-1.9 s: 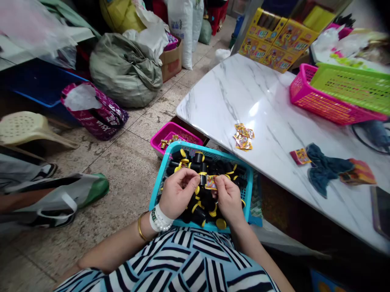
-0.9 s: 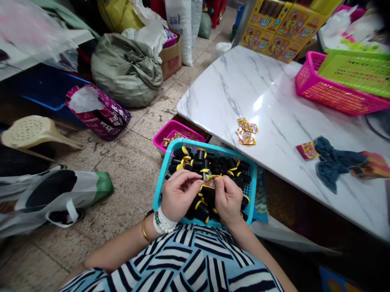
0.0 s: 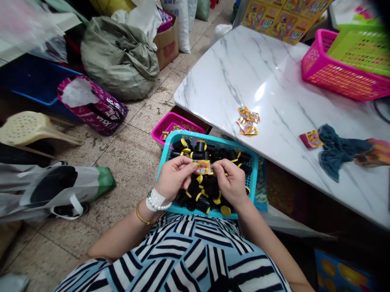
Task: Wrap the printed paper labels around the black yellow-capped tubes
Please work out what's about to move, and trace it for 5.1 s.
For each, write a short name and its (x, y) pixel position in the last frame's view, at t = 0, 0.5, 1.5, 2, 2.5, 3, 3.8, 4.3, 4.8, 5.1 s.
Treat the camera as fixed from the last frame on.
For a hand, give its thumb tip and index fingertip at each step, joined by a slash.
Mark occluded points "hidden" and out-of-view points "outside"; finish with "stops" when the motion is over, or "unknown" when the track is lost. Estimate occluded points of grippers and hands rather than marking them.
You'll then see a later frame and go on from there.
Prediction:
printed yellow paper label: (203, 167) (192, 166) (210, 159) (216, 162) (214, 160) (219, 160) (219, 162) (220, 158) (225, 167) (225, 164)
black yellow-capped tube: hidden (213, 191) (225, 169) (227, 167) (224, 164) (222, 162) (220, 163) (221, 159) (225, 167) (225, 165)
left hand: (198, 165)/(195, 169) (191, 163)/(187, 164) (212, 157)/(209, 158) (215, 156)/(214, 160) (219, 165)/(216, 155) (225, 161)/(223, 156) (227, 168)/(230, 159) (221, 163)/(226, 152) (227, 158)/(226, 164) (226, 154)/(222, 168)
right hand: (216, 167)/(213, 172) (212, 195)/(210, 185) (225, 176)/(224, 163) (223, 172)/(225, 165) (221, 173)/(227, 160) (224, 171)/(230, 157) (222, 168)/(224, 160) (221, 166)/(222, 157) (232, 169)/(231, 167) (230, 172)/(232, 169)

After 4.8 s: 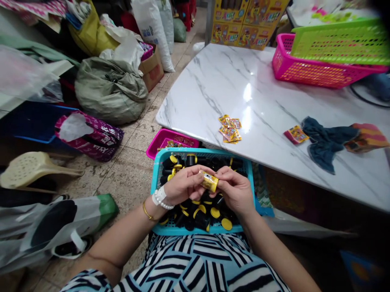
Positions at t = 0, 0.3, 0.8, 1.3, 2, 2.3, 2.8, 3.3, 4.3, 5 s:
printed yellow paper label: (209, 182) (208, 179) (203, 177) (207, 167) (209, 172) (208, 170) (209, 175) (208, 176) (210, 179) (207, 184)
black yellow-capped tube: (210, 182) (209, 180) (204, 178) (209, 169) (211, 177) (210, 172) (211, 175) (209, 176) (211, 179) (209, 185)
left hand: (207, 174)/(212, 178) (206, 170)/(208, 183) (204, 170)/(205, 180) (217, 173)/(213, 169) (216, 176)/(212, 178) (210, 164)/(210, 173) (206, 172)/(202, 174) (207, 171)/(206, 169) (210, 185)/(212, 176) (209, 173)/(203, 185)
right hand: (217, 183)/(216, 181) (215, 187)/(216, 182) (209, 186)/(212, 167) (212, 178)/(215, 172) (214, 185)/(214, 177) (213, 176)/(213, 166) (214, 181)/(216, 169) (213, 187)/(213, 173) (215, 179)/(212, 177) (214, 184)/(214, 180)

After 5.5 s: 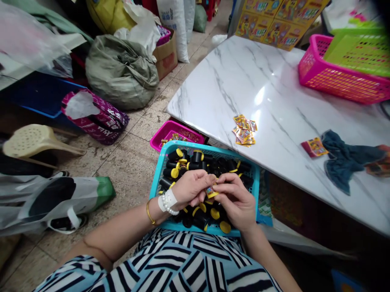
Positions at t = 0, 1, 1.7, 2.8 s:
printed yellow paper label: hidden (245, 125) (246, 122) (203, 185)
left hand: (218, 176)/(210, 188) (172, 127)/(168, 126) (197, 169)/(197, 169) (206, 184)/(204, 183)
right hand: (216, 195)/(216, 191) (251, 123)/(251, 121) (251, 125)/(250, 125) (204, 191)/(206, 189)

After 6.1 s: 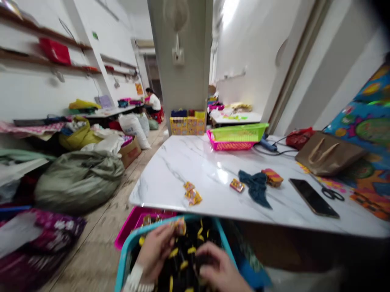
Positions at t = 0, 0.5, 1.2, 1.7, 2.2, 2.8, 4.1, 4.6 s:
printed yellow paper label: (180, 227) (189, 225) (187, 222) (185, 219) (187, 220) (189, 226) (188, 246) (186, 246)
black yellow-capped tube: (203, 261) (201, 226) (202, 222) (203, 220) (197, 220) (200, 227) (191, 245) (188, 246)
left hand: (177, 226)/(176, 232) (188, 223)/(188, 226) unknown
right hand: (196, 259)/(193, 251) (203, 230)/(200, 220) unknown

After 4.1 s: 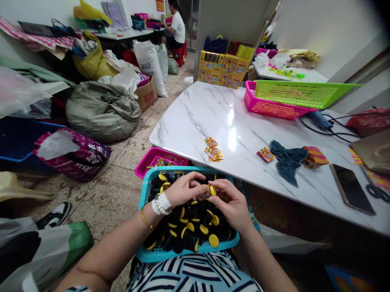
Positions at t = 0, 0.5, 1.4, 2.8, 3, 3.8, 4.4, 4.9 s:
turquoise plastic basket: (188, 214) (188, 214) (188, 214) (188, 214) (185, 213) (196, 211) (226, 220) (198, 209)
printed yellow paper label: (205, 191) (203, 191) (200, 185) hidden hidden hidden hidden hidden
black yellow-capped tube: (208, 191) (205, 191) (200, 186) hidden hidden hidden hidden hidden
left hand: (209, 188)/(207, 183) (209, 194)/(206, 188) (198, 176)/(200, 185) (154, 161)/(154, 159) (156, 186)/(147, 170) (172, 180)/(166, 183) (203, 180)/(198, 178) (176, 181)/(173, 181)
right hand: (210, 197)/(209, 184) (210, 199)/(210, 187) (204, 192)/(205, 187) (229, 206)/(225, 200) (241, 195)/(242, 196) (249, 216)/(241, 226) (285, 217)/(278, 219) (249, 219)/(240, 223)

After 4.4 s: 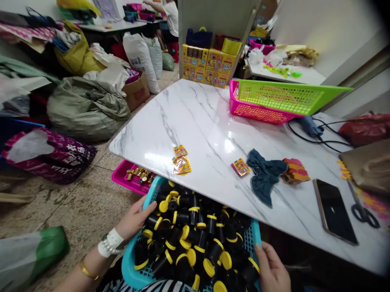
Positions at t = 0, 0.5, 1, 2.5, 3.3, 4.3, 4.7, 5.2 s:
turquoise plastic basket: (192, 242) (163, 227) (150, 233) (159, 229) stops
printed yellow paper label: (180, 151) (180, 151) (180, 151) (161, 169) (148, 226) (142, 223) (142, 218) (151, 223)
black yellow-capped tube: hidden hidden hidden hidden hidden hidden (184, 227) (173, 222)
left hand: (160, 201)/(163, 193) (133, 198)/(137, 195) (111, 212)/(113, 189) (122, 192)/(129, 178) (131, 229)/(139, 228) (136, 224)/(138, 223) (137, 223)/(139, 223) (146, 221)/(146, 228)
right hand: (254, 244)/(250, 243) (215, 243)/(208, 245) (202, 205)/(200, 198) (166, 167)/(167, 169) (154, 217)/(151, 227) (158, 223)/(156, 226) (182, 232)/(187, 219) (175, 224)/(174, 204)

